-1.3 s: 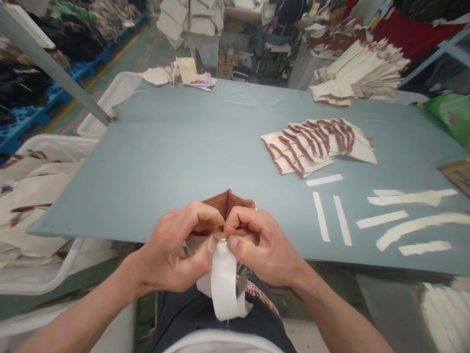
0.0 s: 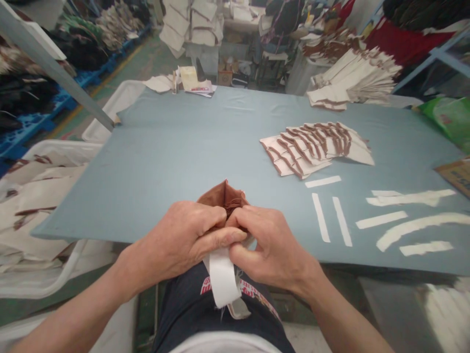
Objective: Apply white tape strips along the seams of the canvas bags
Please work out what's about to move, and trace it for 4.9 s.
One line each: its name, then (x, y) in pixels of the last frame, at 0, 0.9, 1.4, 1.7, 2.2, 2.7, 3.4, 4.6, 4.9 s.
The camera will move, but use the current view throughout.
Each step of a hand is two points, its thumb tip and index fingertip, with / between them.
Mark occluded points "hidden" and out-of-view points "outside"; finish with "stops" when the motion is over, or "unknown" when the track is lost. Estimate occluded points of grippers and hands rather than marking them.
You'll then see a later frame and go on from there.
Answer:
cream canvas bag with brown lining: (224, 235) (248, 264) (236, 286) (223, 288) (234, 290) (230, 255) (230, 260) stops
white tape strip: (222, 277) (229, 303) (194, 352) outside (186, 315) (194, 283) (202, 289) (193, 303) (199, 301)
left hand: (236, 225)/(208, 246) (249, 245)/(209, 256) (221, 286)/(173, 296) (195, 276)/(142, 311) (212, 229)/(218, 225) (234, 213)/(232, 230) (234, 218)/(225, 236) (239, 230)/(220, 244) (238, 226)/(229, 243)
right hand: (234, 239)/(240, 245) (244, 251)/(256, 272) (268, 242)/(253, 246) (242, 248)/(243, 254) (249, 236)/(264, 249) (257, 217)/(259, 226) (232, 231)/(250, 228) (242, 222)/(243, 232) (248, 217)/(250, 234)

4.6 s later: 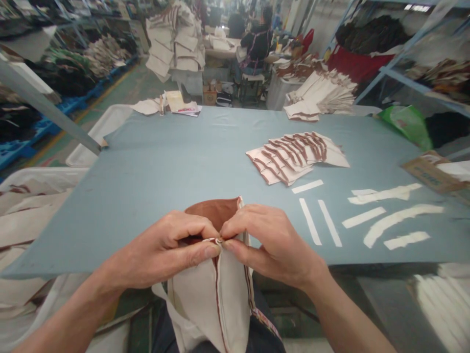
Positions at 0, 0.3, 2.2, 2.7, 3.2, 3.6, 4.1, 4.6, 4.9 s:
cream canvas bag with brown lining: (214, 277) (216, 278) hidden hidden (229, 204) (217, 221) (199, 238) (199, 250) (200, 256)
white tape strip: (307, 186) (307, 186) (307, 186) (304, 184) (290, 179) (263, 192) (224, 217) (223, 224) (220, 232)
right hand: (224, 238)/(226, 247) (229, 232)/(234, 248) (305, 190)/(309, 190) (304, 180)/(306, 180) (305, 178)/(300, 187) (269, 182)/(267, 197) (244, 217)/(242, 227) (250, 213)/(249, 216) (230, 232)/(222, 216)

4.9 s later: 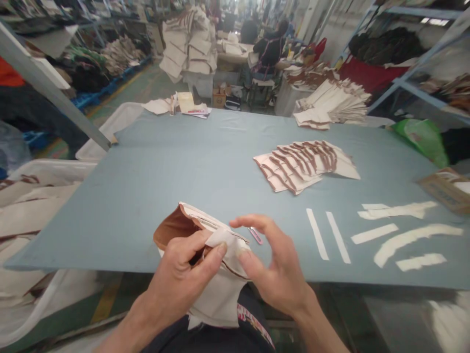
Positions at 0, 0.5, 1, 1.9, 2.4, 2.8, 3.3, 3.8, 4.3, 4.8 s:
cream canvas bag with brown lining: (209, 270) (210, 302) (222, 312) (202, 310) (202, 289) (204, 308) (200, 298) (204, 286) (205, 280) (204, 288)
white tape strip: (231, 245) (223, 252) (242, 260) (228, 272) (237, 287) (220, 267) (219, 266) (224, 261) (226, 255) (213, 279)
left hand: (220, 245)/(219, 263) (222, 249)/(217, 267) (235, 286)/(237, 279) (198, 253)/(192, 277) (199, 255)/(194, 272) (201, 259)/(214, 266) (202, 264)/(213, 264) (211, 258)/(213, 260) (212, 248)/(213, 256) (196, 242)/(195, 253)
right hand: (241, 245)/(234, 228) (229, 258)/(218, 250) (240, 258)/(235, 253) (229, 252)/(222, 269) (230, 284)/(235, 318) (219, 269)/(222, 300) (221, 265)/(218, 293) (221, 258)/(217, 281) (219, 252)/(216, 273) (219, 304)/outside

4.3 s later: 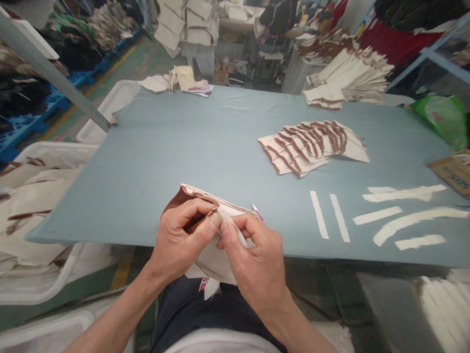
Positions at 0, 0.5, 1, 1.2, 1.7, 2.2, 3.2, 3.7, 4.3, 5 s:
cream canvas bag with brown lining: (211, 245) (211, 252) (211, 268) (209, 276) (204, 280) (205, 288) (218, 283) (223, 275) (220, 261) (212, 256)
white tape strip: (231, 224) (218, 245) (229, 273) (224, 279) (217, 283) (216, 284) (222, 280) (226, 275) (221, 265) (217, 264)
left hand: (217, 217)/(219, 224) (201, 211)/(200, 221) (213, 226)/(208, 245) (210, 237)/(208, 257) (213, 243)/(207, 266) (221, 245)/(198, 267) (205, 240)/(212, 253) (204, 238)/(224, 244) (204, 246)/(224, 245) unknown
right hand: (225, 221)/(221, 240) (225, 267)/(230, 307) (218, 258)/(212, 199) (201, 268)/(208, 230) (230, 240)/(229, 246) (233, 237)/(235, 248) (238, 239)/(236, 244) (238, 245)/(249, 247) (227, 247)/(232, 246) (235, 241)/(232, 249)

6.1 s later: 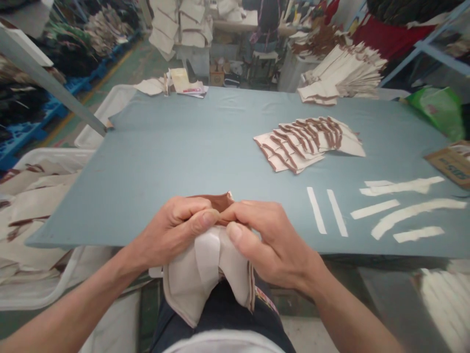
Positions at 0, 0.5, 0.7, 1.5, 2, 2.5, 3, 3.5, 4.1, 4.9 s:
cream canvas bag with brown lining: (209, 257) (202, 251) (201, 250) (201, 226) (199, 222) (234, 221) (223, 222) (212, 237) (216, 233) (208, 240)
white tape strip: (156, 272) (150, 260) hidden hidden hidden hidden hidden hidden hidden hidden
white tape strip: (208, 255) (202, 250) (199, 251) (178, 234) (162, 234) hidden hidden hidden hidden hidden
left hand: (227, 210)/(189, 234) (219, 207)/(186, 229) (217, 212)/(184, 232) (185, 187)/(160, 217) (169, 189)/(138, 203) (218, 192)/(217, 197) (213, 201)/(213, 217) (206, 210)/(200, 230) (216, 221)/(206, 226) (215, 190)/(202, 225)
right hand: (226, 223)/(229, 242) (220, 217)/(219, 232) (221, 219)/(218, 233) (205, 192)/(222, 202) (233, 192)/(249, 195) (224, 196)/(247, 197) (216, 217)/(234, 205) (205, 219)/(220, 219) (219, 212)/(228, 215) (222, 213)/(230, 216)

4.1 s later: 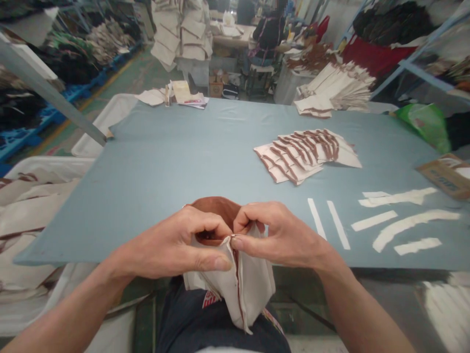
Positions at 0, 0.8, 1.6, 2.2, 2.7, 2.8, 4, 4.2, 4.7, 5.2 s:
cream canvas bag with brown lining: (231, 263) (224, 272) (246, 271) (251, 274) (243, 255) (245, 254) (221, 259) (228, 246) (203, 251) (204, 259)
white tape strip: hidden hidden hidden hidden hidden hidden (164, 225) (164, 229) (165, 238) hidden
white tape strip: hidden hidden hidden hidden hidden hidden (186, 248) (209, 245) (210, 250) (216, 254)
left hand: (232, 252)/(219, 254) (233, 221)/(217, 255) (230, 239)/(229, 252) (233, 245)/(247, 239) (249, 233)/(225, 250) (250, 234)/(227, 250) (240, 206)/(203, 220) (228, 203)/(198, 213) (226, 206)/(193, 212) (223, 220)/(201, 240)
right hand: (233, 238)/(241, 241) (235, 239)/(243, 242) (248, 240)/(249, 246) (250, 236)/(254, 243) (247, 232)/(246, 243) (249, 234)/(247, 245) (244, 218)/(266, 239) (258, 196)/(276, 217) (244, 203)/(245, 213) (217, 229)/(223, 243)

